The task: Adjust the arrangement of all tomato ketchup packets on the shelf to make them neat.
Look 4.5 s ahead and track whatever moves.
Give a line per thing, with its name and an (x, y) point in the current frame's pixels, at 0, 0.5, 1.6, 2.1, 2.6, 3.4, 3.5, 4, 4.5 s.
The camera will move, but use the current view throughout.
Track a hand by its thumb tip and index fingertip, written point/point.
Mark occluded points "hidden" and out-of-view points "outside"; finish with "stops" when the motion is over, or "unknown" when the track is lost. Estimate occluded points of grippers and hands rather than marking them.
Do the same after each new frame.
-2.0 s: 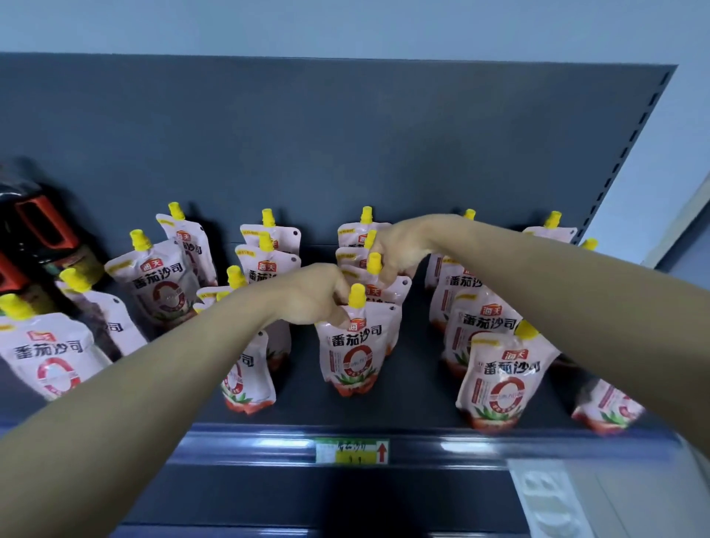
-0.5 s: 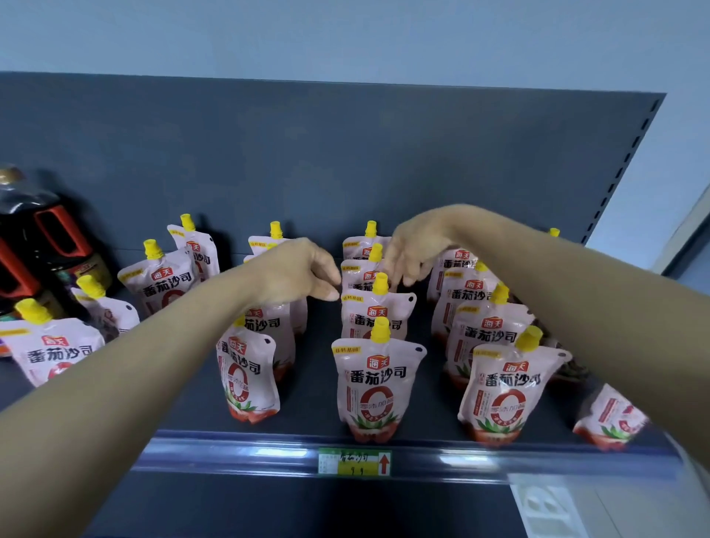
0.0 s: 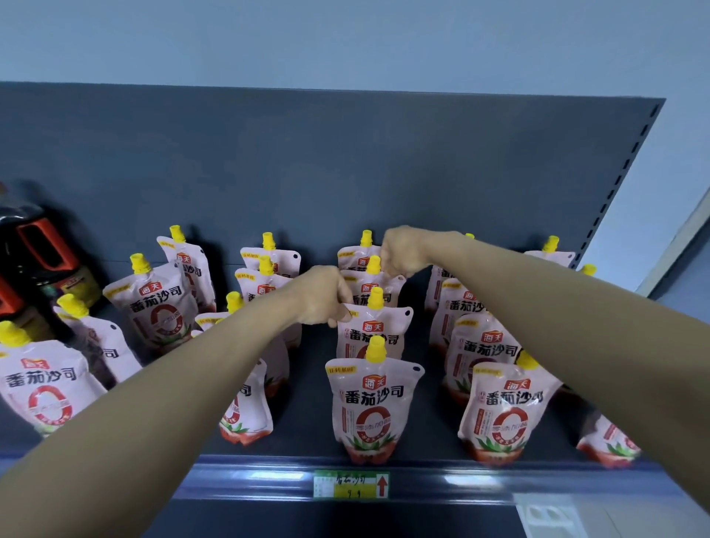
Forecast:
pink ketchup pouch with yellow cap: (372, 286) (374, 287) (343, 313) stops
pink ketchup pouch with yellow cap: (246, 399) (246, 399) (246, 399) (246, 399) (231, 390) (235, 398) (236, 398) (236, 403) (236, 404)
pink ketchup pouch with yellow cap: (227, 324) (227, 324) (227, 324) (227, 324) (262, 329) (242, 332) (242, 331) (239, 333) (234, 336)
left hand: (347, 315)/(345, 320) (349, 316)/(345, 324) (371, 324)/(363, 328) (334, 353)/(347, 349) (208, 369)/(221, 347) (208, 372)/(210, 368) (209, 371)/(209, 368) (212, 374)/(213, 375) (215, 284)/(227, 271)
right hand: (387, 268)/(387, 266) (393, 275)/(386, 276) (407, 272)/(401, 280) (384, 282)/(376, 285) (264, 314)/(268, 291) (252, 329)/(268, 310) (253, 328)/(269, 311) (266, 328)/(268, 320) (287, 251)/(292, 244)

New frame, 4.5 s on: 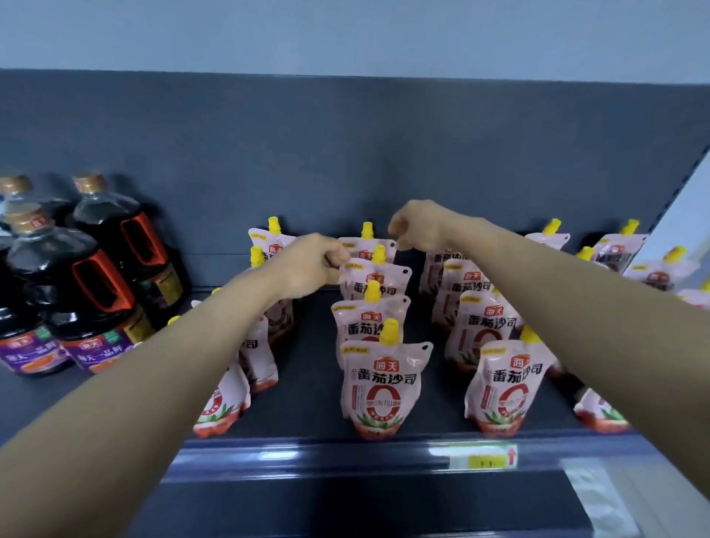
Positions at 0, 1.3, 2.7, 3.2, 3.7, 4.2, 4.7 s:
pink ketchup pouch with yellow cap: (375, 281) (371, 281) (358, 287) stops
pink ketchup pouch with yellow cap: (220, 394) (220, 394) (220, 394) (220, 394) (220, 394) (220, 394) (189, 389)
pink ketchup pouch with yellow cap: (255, 353) (255, 353) (255, 353) (255, 353) (255, 353) (255, 353) (234, 346)
left hand: (343, 275)/(349, 261) (355, 274)/(348, 274) (353, 313)/(352, 305) (346, 290)/(344, 290) (363, 357)/(362, 359) (331, 331)/(344, 321) (165, 365)/(172, 358)
right hand: (402, 241)/(398, 233) (395, 228)/(397, 225) (393, 298)/(389, 298) (399, 291)/(401, 296) (409, 349)/(403, 345) (387, 318)/(380, 316) (251, 318)/(271, 306)

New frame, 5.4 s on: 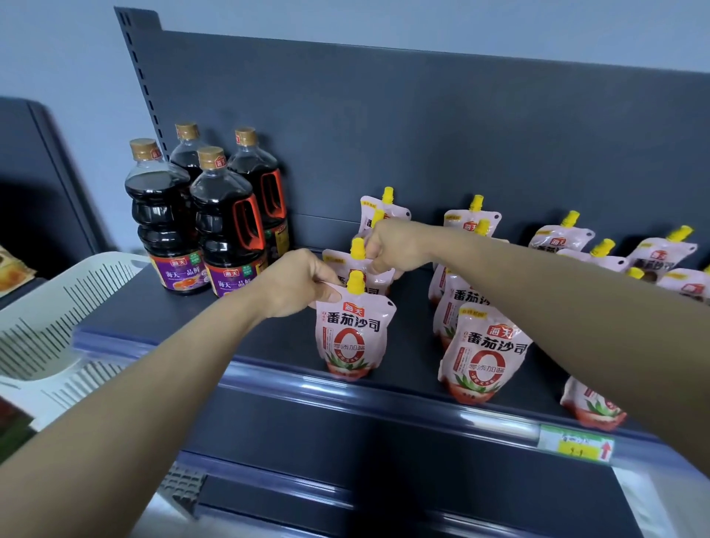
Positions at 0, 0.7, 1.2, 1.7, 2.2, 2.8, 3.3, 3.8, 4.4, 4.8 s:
pink ketchup pouch with yellow cap: (386, 213) (386, 217) (380, 206) (383, 217) (373, 219) stops
left hand: (335, 296)/(346, 296) (335, 230)/(340, 222) (340, 235)/(347, 237) (340, 211)/(343, 209) (342, 233)/(345, 232) (352, 238)/(340, 238) (356, 229)/(344, 235) (342, 297)/(343, 297) (347, 309)/(343, 304) (347, 309)/(328, 303)
right hand: (370, 269)/(388, 270) (405, 226)/(396, 212) (395, 228)/(406, 232) (390, 196)/(398, 198) (387, 210)/(389, 213) (393, 197)/(394, 194) (395, 218)/(392, 220) (375, 271)/(381, 273) (376, 256)/(393, 260) (374, 260)/(388, 269)

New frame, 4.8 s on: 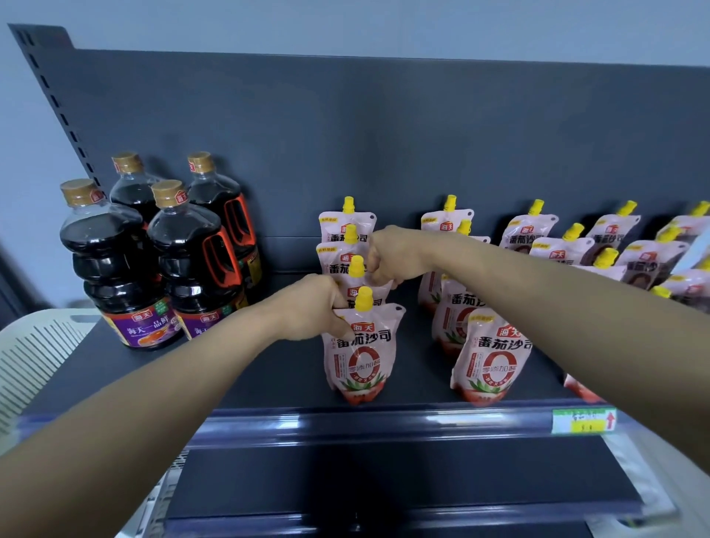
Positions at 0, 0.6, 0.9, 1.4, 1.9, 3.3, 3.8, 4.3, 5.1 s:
pink ketchup pouch with yellow cap: (581, 387) (581, 387) (581, 387) (581, 387) (581, 387) (606, 349) (613, 351) (608, 351) (598, 352)
pink ketchup pouch with yellow cap: hidden hidden hidden (575, 301) (575, 301) (575, 301) (596, 288) (600, 285) (628, 286)
pink ketchup pouch with yellow cap: (494, 356) (494, 356) (494, 356) (494, 356) (499, 356) (523, 360) (547, 365) stops
pink ketchup pouch with yellow cap: (464, 307) (464, 307) (464, 307) (464, 307) (477, 290) (484, 288) stops
left hand: (351, 336)/(329, 332) (345, 331)/(337, 327) (376, 323)/(360, 317) (399, 307)/(395, 288) (488, 315)/(490, 317) (509, 329)/(508, 309) (635, 330)/(619, 322) (616, 319)/(635, 330) (615, 315)/(614, 319)
right hand: (369, 279)/(384, 285) (393, 254)/(382, 257) (448, 238)/(436, 238) (485, 237)/(475, 231) (497, 277)/(493, 282) (652, 320)/(640, 320) (626, 273)/(607, 267) (612, 274)/(602, 277) (589, 238)/(596, 247)

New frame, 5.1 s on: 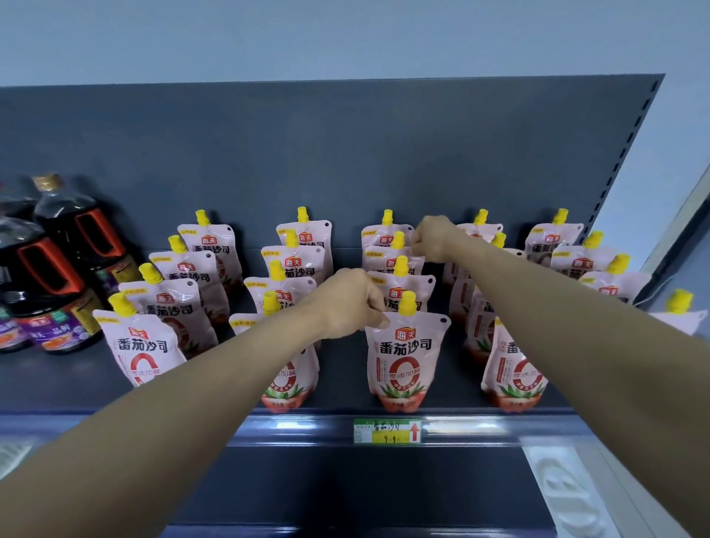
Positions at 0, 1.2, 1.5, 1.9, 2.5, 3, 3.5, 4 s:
pink ketchup pouch with yellow cap: (518, 366) (518, 366) (518, 366) (518, 366) (549, 369) (544, 366) (548, 366) (554, 367)
pink ketchup pouch with yellow cap: (673, 325) (673, 325) (673, 325) (673, 325) (673, 325) (673, 325) (662, 366) (656, 358)
left hand: (388, 320)/(387, 324) (383, 324)/(383, 330) (390, 326)/(386, 327) (418, 315)/(419, 296) (402, 329)/(407, 326) (504, 310)/(500, 276) (507, 322)/(514, 323) (517, 322)/(523, 313)
right hand: (414, 246)/(423, 255) (419, 281)/(421, 281) (455, 256)/(442, 252) (579, 310)/(564, 308) (553, 328)/(561, 330) (683, 280)/(645, 275) (663, 323)/(645, 302) (696, 275)/(667, 260)

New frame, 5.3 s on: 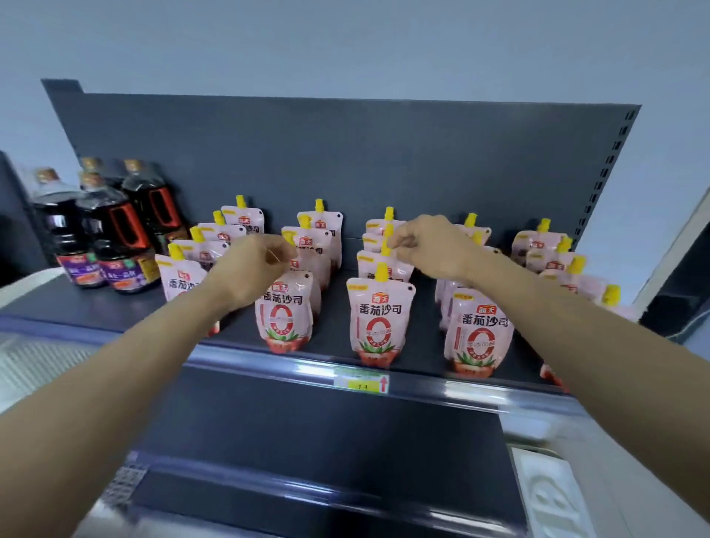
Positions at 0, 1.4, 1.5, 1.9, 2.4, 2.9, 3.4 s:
pink ketchup pouch with yellow cap: (304, 270) (277, 262) stops
left hand: (288, 262)/(295, 260) (182, 245)/(185, 234) (185, 251)/(190, 242) (194, 252)/(197, 254) (185, 229)/(181, 230) (172, 275)/(180, 269) (171, 270)/(178, 266)
right hand: (396, 248)/(388, 246) (305, 255)/(311, 249) (304, 261)/(311, 255) (316, 263)/(316, 261) (314, 232)/(322, 236) (294, 285)/(287, 286) (298, 280)/(292, 277)

